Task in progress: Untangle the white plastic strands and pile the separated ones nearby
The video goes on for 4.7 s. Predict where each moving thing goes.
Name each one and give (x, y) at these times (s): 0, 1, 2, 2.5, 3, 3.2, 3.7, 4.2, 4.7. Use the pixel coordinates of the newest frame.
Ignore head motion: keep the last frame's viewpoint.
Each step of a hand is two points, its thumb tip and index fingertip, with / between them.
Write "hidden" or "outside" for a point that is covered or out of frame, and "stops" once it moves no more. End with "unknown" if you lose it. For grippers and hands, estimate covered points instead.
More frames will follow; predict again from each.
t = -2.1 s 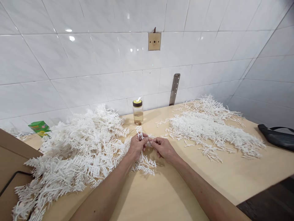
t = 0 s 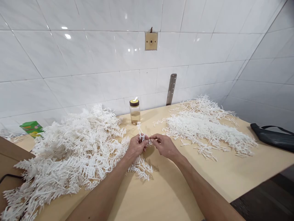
left hand: (151, 140)/(148, 139) (151, 139)/(148, 139) (152, 139)/(149, 144) (153, 140)/(148, 145) (152, 139)/(147, 145) (151, 139)/(148, 144) (151, 137)/(147, 144) (150, 137)/(148, 141) (148, 138)/(145, 144)
right hand: (151, 139)/(150, 140) (150, 139)/(148, 140) (153, 138)/(152, 141) (174, 132)/(173, 133) (150, 140)/(148, 139) (150, 139)/(151, 142) (171, 130)/(170, 130) (150, 140)/(150, 143) (150, 141)/(151, 146)

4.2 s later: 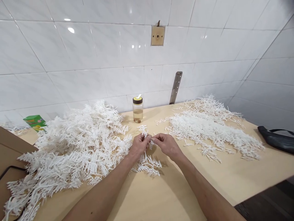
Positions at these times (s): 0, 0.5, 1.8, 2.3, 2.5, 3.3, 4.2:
right hand: (153, 138)/(152, 141) (153, 139)/(153, 145) (154, 141)/(155, 145) (158, 136)/(159, 138) (168, 133)/(167, 132) (154, 139)/(154, 143) (155, 140)/(153, 141)

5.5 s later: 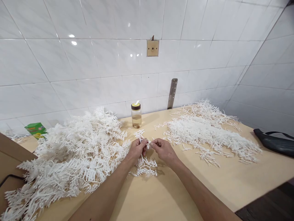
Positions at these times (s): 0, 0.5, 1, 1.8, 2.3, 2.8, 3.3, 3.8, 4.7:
right hand: (151, 143)/(152, 146) (148, 146)/(151, 149) (148, 145)/(152, 150) (157, 140)/(159, 144) (155, 141)/(153, 141) (152, 143)/(152, 145) (158, 139)/(159, 140) (151, 142)/(151, 145) (151, 144)/(151, 147)

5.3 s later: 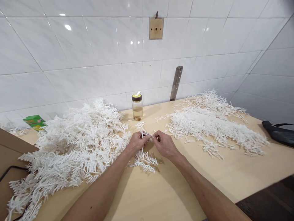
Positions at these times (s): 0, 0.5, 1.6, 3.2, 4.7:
right hand: (153, 137)/(154, 140) (154, 136)/(153, 139) (152, 137)/(151, 140) (151, 139)/(149, 145) (153, 135)/(152, 136)

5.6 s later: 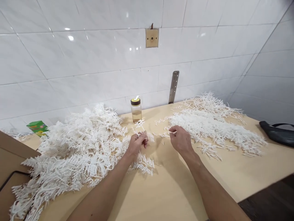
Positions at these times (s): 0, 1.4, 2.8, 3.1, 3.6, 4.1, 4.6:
tangled bunch of white plastic strands: (144, 149) (152, 133) (153, 135) (154, 136) (157, 137) (148, 142) (148, 141)
branched white plastic sprig: hidden (135, 155) (127, 155) (127, 158) hidden hidden hidden
left hand: (147, 132)/(146, 142) (148, 137)/(143, 135) (143, 128)/(135, 123) (138, 127)/(129, 140) (156, 151)/(161, 139) (150, 142)/(150, 139) (151, 140)/(150, 137)
right hand: (171, 131)/(170, 131) (162, 129)/(161, 134) (158, 131)/(159, 138) (158, 130)/(159, 136) (159, 130)/(159, 137) (155, 137)/(154, 135) (154, 137)/(153, 137)

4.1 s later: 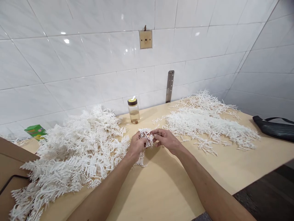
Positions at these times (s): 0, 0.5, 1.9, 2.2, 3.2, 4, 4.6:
left hand: (147, 141)/(147, 138) (148, 139)/(147, 136) (150, 133)/(149, 139) (154, 136)/(149, 139) (151, 136)/(146, 143) (151, 137)/(146, 143) unknown
right hand: (152, 136)/(150, 134) (151, 135)/(150, 136) (151, 137)/(150, 137) (153, 136)/(153, 137) (153, 137)/(152, 140) (164, 129)/(163, 131) (151, 138)/(149, 138)

